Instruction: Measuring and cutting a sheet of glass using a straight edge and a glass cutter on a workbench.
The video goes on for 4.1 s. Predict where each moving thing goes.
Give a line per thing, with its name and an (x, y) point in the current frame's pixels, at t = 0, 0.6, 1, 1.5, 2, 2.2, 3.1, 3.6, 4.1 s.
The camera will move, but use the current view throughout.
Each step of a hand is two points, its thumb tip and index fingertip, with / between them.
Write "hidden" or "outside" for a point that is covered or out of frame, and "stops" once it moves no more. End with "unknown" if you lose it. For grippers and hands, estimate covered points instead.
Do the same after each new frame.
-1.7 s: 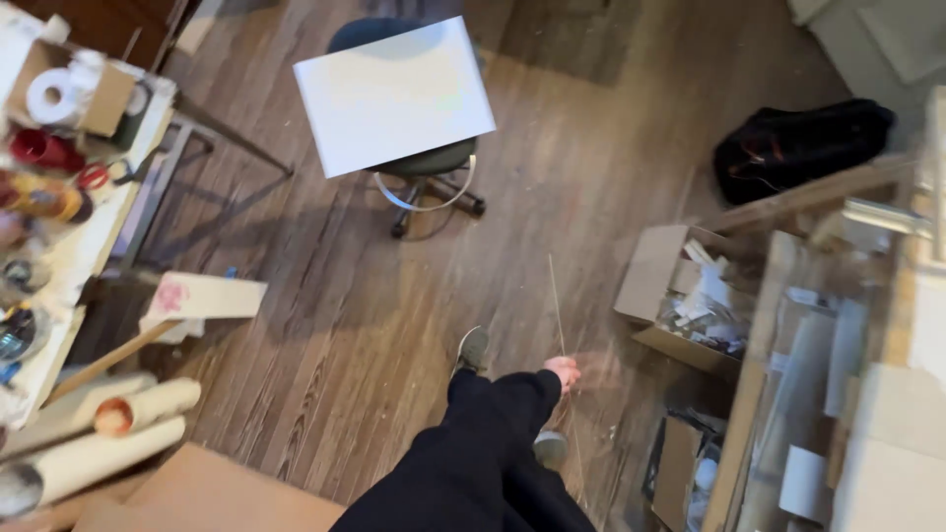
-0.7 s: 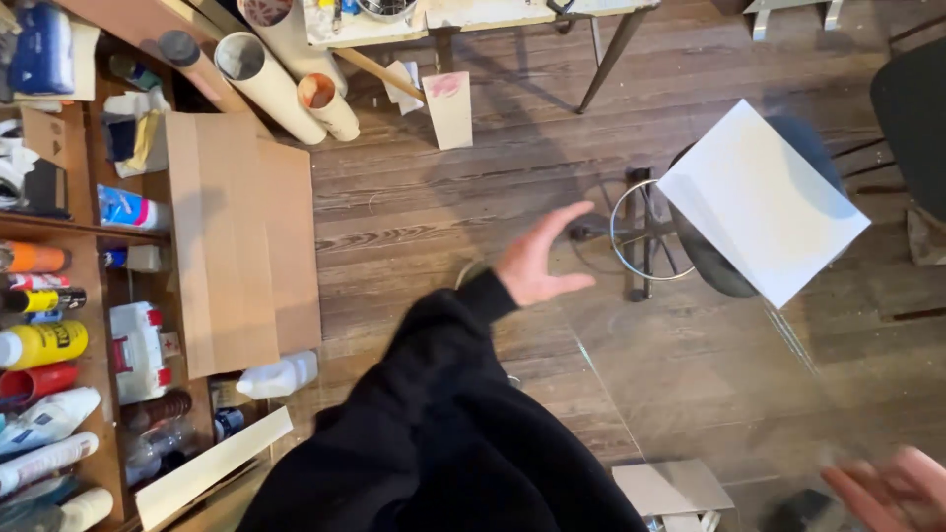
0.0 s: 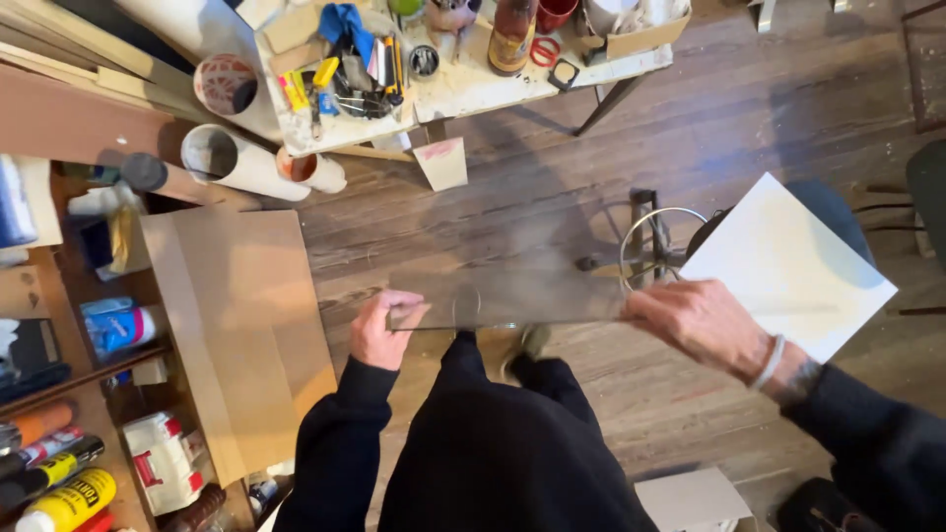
large clear glass sheet: (569, 288) (642, 179) (655, 145) (654, 144) (644, 152) (637, 156) (632, 142) (623, 199) hidden
left hand: (429, 301)/(419, 296) (510, 216)/(506, 210) (519, 164)/(515, 160) (515, 150)/(513, 146) (500, 166)/(500, 153) (492, 171)/(491, 153) (488, 158)/(471, 152) (473, 240)/(445, 230) (639, 448)/(618, 459)
right hand: (633, 312)/(642, 311) (669, 183)/(676, 186) (675, 145)/(678, 145) (668, 145)/(677, 145) (652, 151)/(657, 148) (644, 158)/(650, 157) (632, 138)/(632, 138) (645, 230)/(630, 219) outside

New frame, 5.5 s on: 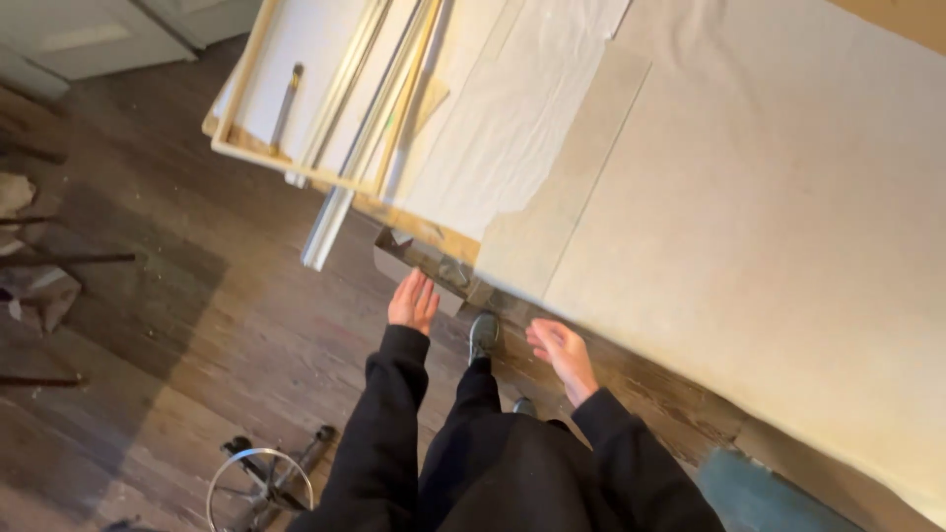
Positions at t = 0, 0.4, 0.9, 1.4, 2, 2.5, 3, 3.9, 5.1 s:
smaller rectangular glass sheet: (520, 170) (519, 154) (522, 158) (556, 225) (703, 262) (711, 271) (714, 265) (708, 264) (642, 239)
left hand: (416, 271)/(410, 274) (424, 263)/(423, 260) (441, 275)/(431, 255) (350, 326)/(364, 284) (549, 202)/(545, 183) (550, 208)/(539, 184) (550, 209)/(546, 191) (548, 209)/(542, 187) (252, 188)/(243, 183)
right hand: (534, 324)/(535, 322) (515, 312)/(512, 311) (538, 304)/(521, 299) (847, 132)/(790, 140) (879, 344)/(881, 328) (867, 341)/(877, 328) (858, 344)/(877, 329) (837, 330)/(858, 341) (344, 167)/(343, 164)

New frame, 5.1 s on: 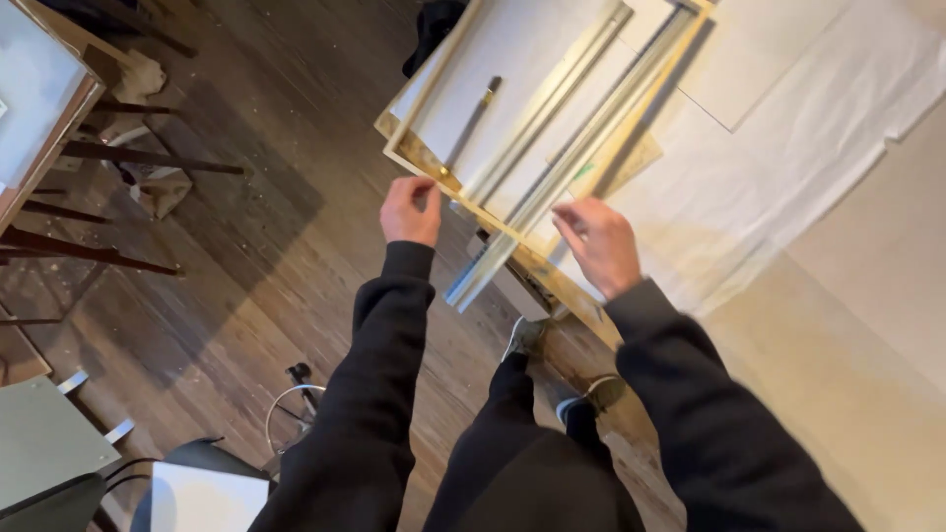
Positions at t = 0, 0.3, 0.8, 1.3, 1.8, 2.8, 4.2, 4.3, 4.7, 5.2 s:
brass-tipped glass cutter: (471, 127) (481, 112) (619, 127) (640, 203) (643, 204) outside outside outside outside outside
short aluminium straight edge: (547, 106) (547, 106) (547, 106) (601, 123) (623, 119) (816, 389) (937, 520) (932, 524) outside outside
left hand: (440, 190)/(436, 183) (467, 154)/(460, 142) (546, 182)/(530, 151) (555, 184)/(538, 155) (570, 166)/(569, 157) (760, 442)/(759, 423) outside outside outside outside
right hand: (557, 221)/(557, 217) (507, 156)/(509, 157) (608, 149)/(607, 146) (609, 213)/(628, 216) (621, 209)/(637, 211) (718, 508)/(734, 511) outside outside outside outside

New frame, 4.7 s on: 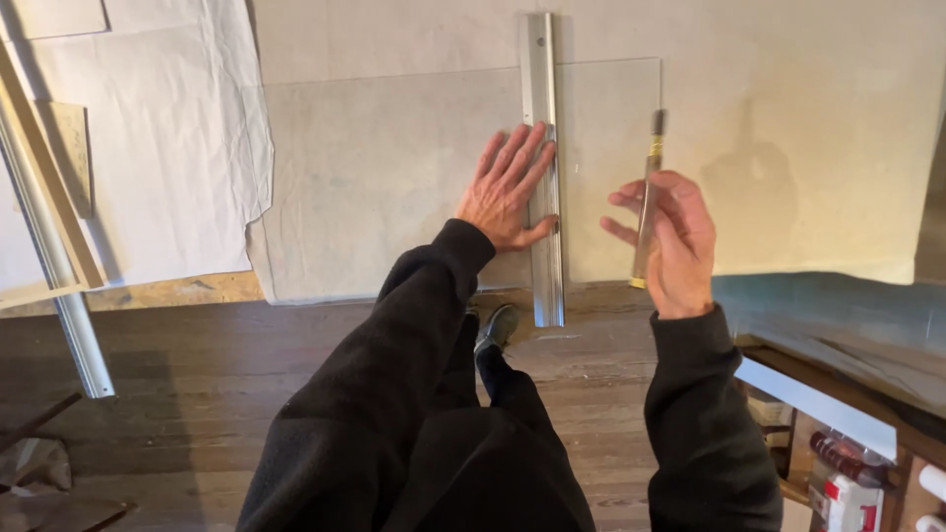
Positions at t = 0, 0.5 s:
brass-tipped glass cutter: (649, 199) (706, 68)
right hand: (650, 203)/(652, 176) (676, 71)/(668, 72)

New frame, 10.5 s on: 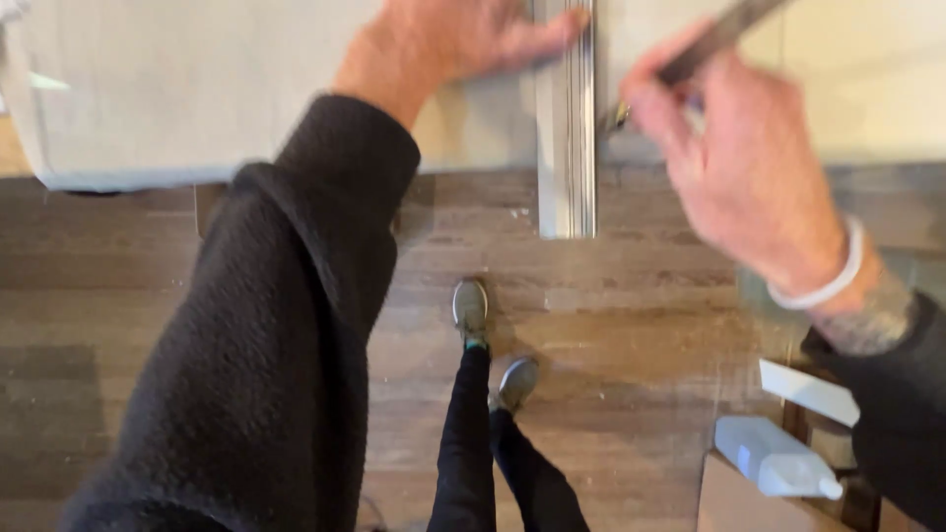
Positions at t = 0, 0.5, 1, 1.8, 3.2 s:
brass-tipped glass cutter: (702, 52) outside outside outside (617, 46)
short aluminium straight edge: (565, 52) outside outside outside outside

